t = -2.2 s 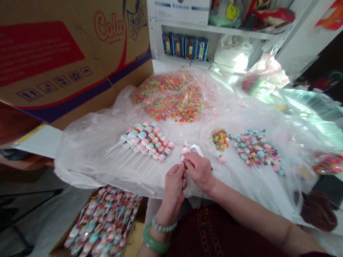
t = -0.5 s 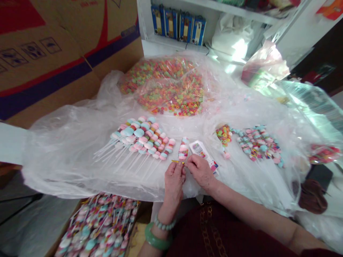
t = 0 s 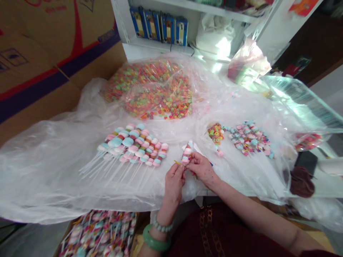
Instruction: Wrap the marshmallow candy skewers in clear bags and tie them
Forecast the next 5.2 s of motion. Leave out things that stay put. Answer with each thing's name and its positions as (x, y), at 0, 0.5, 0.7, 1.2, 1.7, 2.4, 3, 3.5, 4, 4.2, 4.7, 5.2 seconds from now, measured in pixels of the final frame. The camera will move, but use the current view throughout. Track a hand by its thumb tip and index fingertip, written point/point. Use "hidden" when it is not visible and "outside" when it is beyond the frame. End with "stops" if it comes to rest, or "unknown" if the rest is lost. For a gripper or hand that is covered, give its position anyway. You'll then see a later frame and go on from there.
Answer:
wrapped marshmallow skewer: (188, 153) (229, 191) (235, 184) (246, 169) (248, 174) hidden hidden hidden hidden hidden hidden hidden
pastel marshmallow skewer: (219, 151) (219, 151) (219, 151) (219, 151) (219, 151) (219, 151) (219, 151) (219, 151) (219, 151) (225, 142) (206, 175) (200, 177)
clear printed candy bag: hidden hidden hidden hidden hidden (198, 161) (196, 150) (214, 163) (203, 166) (199, 165) (178, 168) (172, 168)
gold twist tie: (179, 164) (216, 176) (223, 176) (239, 176) (253, 175) hidden hidden hidden hidden hidden hidden hidden
left hand: (185, 163)/(183, 171) (222, 180)/(212, 188) (236, 174)/(237, 179) (247, 151)/(245, 164) (251, 173)/(253, 173) (195, 151)/(189, 157) (202, 147)/(198, 150) (223, 159)/(218, 160) (206, 157)/(204, 159) (203, 159)/(200, 163) (173, 163)/(174, 164) (187, 166)/(184, 165)
right hand: (185, 165)/(187, 161) (220, 190)/(221, 190) (243, 175)/(240, 178) (251, 159)/(249, 162) (252, 177)/(254, 181) (259, 144)/(257, 140) (225, 165)/(220, 162) (217, 163)/(221, 169) (227, 156)/(224, 158) (229, 155)/(228, 159) (225, 184)/(224, 191) (216, 183)/(213, 189)

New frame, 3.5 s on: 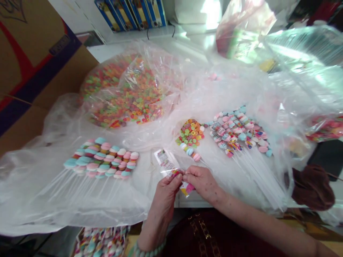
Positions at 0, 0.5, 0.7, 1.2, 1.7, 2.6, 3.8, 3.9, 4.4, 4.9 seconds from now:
pastel marshmallow skewer: (190, 152) (190, 152) (198, 147) (153, 202) (146, 204) (149, 189) (147, 189) (147, 189) (151, 185) (142, 187)
clear printed candy bag: (177, 178) (163, 183) (155, 184) (133, 189) (108, 199) (123, 184) (118, 184) (119, 182) (131, 182) (125, 186)
left hand: (184, 175)/(184, 173) (166, 172)/(168, 173) (159, 177)/(159, 180) (129, 183)/(126, 186) (120, 197)/(129, 191) (131, 180)/(137, 179) (136, 184)/(140, 174) (138, 184)/(143, 174) (142, 177)/(148, 175) (124, 176)/(134, 166)
right hand: (183, 176)/(187, 184) (203, 163)/(201, 164) (203, 163)/(203, 168) (177, 212)/(176, 220) (170, 208)/(168, 214) (162, 206)/(165, 205) (161, 205)/(164, 201) (161, 205)/(164, 201) (167, 193)/(164, 196) (160, 197)/(161, 198)

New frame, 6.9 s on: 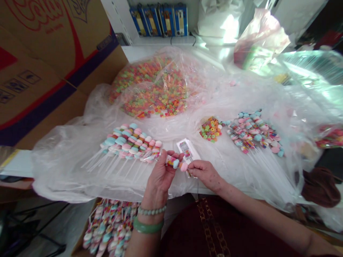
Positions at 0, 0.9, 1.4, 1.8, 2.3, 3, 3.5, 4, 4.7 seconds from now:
pastel marshmallow skewer: (175, 163) (175, 160) (172, 156) (165, 155) (158, 158) (172, 168) (163, 162) (169, 156) (177, 158)
clear printed candy bag: (166, 158) (170, 157) (173, 157) (167, 156) (159, 159) (172, 169) (163, 163) (169, 158) (177, 159)
left hand: (164, 151)/(170, 153) (174, 152)/(182, 155) (182, 157)/(185, 158) (186, 160)/(188, 159) unknown
right hand: (191, 171)/(190, 175) (188, 170)/(187, 173) (189, 169)/(188, 173) (190, 168)/(182, 159) (181, 175)/(176, 171) (173, 176)/(173, 171) (177, 160)/(177, 163) (171, 170)/(169, 173) unknown

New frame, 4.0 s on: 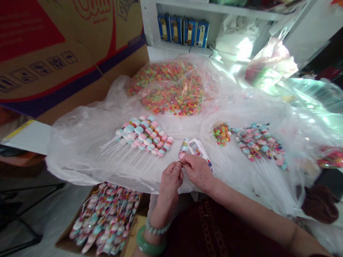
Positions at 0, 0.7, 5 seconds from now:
pastel marshmallow skewer: (184, 150) (191, 153) hidden
clear printed candy bag: (183, 151) (191, 154) hidden

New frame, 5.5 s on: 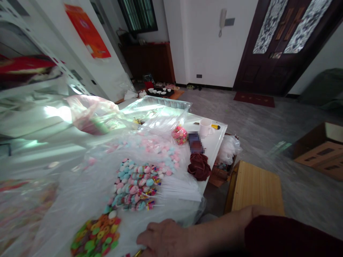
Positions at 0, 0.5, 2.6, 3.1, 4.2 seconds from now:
pack of gold twist ties: (138, 253) outside outside outside outside

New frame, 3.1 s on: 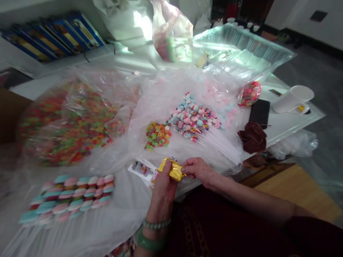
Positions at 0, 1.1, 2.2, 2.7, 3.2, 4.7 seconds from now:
pack of gold twist ties: (172, 169) (164, 175) (164, 173) (156, 174) (165, 173) (236, 118)
left hand: (169, 161)/(172, 161) (166, 166)/(164, 165) (167, 165)/(163, 164) (158, 165)/(156, 164) (167, 168)/(165, 159) (181, 168)/(183, 165)
right hand: (182, 171)/(184, 173) (179, 179)/(179, 176) (179, 175)/(179, 178) (188, 175)/(194, 176) (173, 166)/(174, 171) (222, 128)/(222, 133)

